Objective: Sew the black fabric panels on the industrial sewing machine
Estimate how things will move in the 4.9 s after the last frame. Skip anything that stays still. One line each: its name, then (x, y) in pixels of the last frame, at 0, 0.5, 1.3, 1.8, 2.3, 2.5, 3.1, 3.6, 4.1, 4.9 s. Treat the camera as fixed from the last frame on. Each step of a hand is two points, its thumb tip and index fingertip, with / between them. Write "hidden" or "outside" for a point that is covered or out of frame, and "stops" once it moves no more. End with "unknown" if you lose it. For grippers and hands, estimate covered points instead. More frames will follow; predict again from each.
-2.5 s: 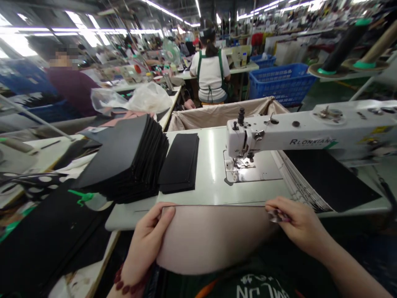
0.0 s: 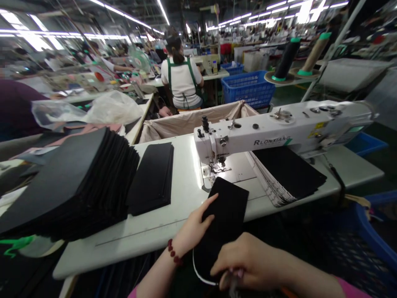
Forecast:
black fabric panel with beige backing: (221, 225) (196, 222) (204, 210) (204, 209) (204, 209) (204, 207) (202, 193) (200, 181) (196, 168) (192, 156)
small metal thread snips: (234, 280) (220, 186) stops
left hand: (212, 215)/(214, 193) (206, 205)/(209, 187) (215, 196)/(214, 177) (215, 196)/(213, 177) (214, 194)/(213, 178) (212, 193)/(213, 179) (210, 192)/(212, 180) (209, 191)/(212, 180) (208, 191)/(211, 180) (207, 186)/(208, 174)
right hand: (223, 270)/(215, 264) (224, 184)/(217, 177) stops

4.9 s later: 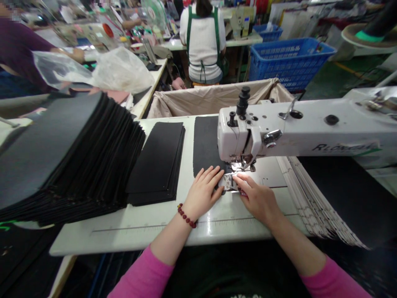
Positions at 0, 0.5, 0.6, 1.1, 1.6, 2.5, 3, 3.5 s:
black fabric panel with beige backing: (210, 147) (209, 145) (209, 145) (209, 145) (207, 164) (202, 207) (196, 233) (210, 230)
small metal thread snips: (237, 190) (237, 190) (237, 190) (237, 190) (238, 190) (237, 191) (235, 219) (297, 261)
right hand: (242, 191)/(234, 177) (243, 190)/(234, 177) (243, 190)/(234, 177) (243, 190)/(234, 177) (243, 191)/(234, 178) (245, 195)/(234, 182) (245, 222)/(229, 206) (285, 252)/(272, 238)

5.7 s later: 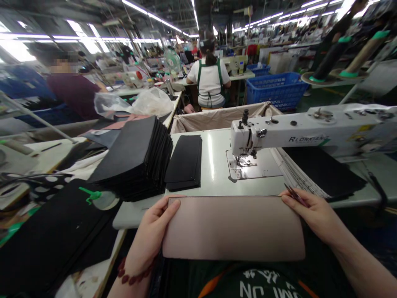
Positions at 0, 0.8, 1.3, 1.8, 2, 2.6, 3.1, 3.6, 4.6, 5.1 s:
black fabric panel with beige backing: (234, 228) (128, 146) (123, 147) stops
black fabric panel with beige backing: (323, 170) (323, 170) (319, 168) (250, 210) (227, 213) (232, 203) (231, 202) (231, 201) (232, 201) (230, 192)
small metal thread snips: (293, 195) (335, 202) (366, 207) (262, 237) (251, 181) (245, 177) stops
left hand: (172, 204)/(176, 198) (141, 162)/(143, 154) (192, 177)/(193, 164) (242, 200)/(243, 180) (218, 197)/(217, 178) (240, 187)/(240, 171) (240, 185)/(240, 169) (239, 183)/(240, 169) (239, 182)/(240, 169) (237, 181)/(239, 169)

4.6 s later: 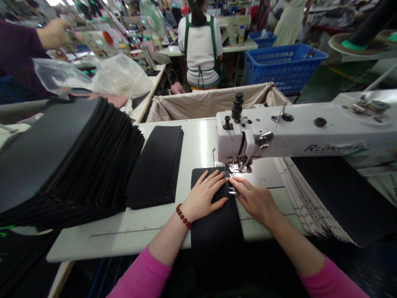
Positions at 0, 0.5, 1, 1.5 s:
black fabric panel with beige backing: (216, 222) (215, 208) (214, 191) (212, 174)

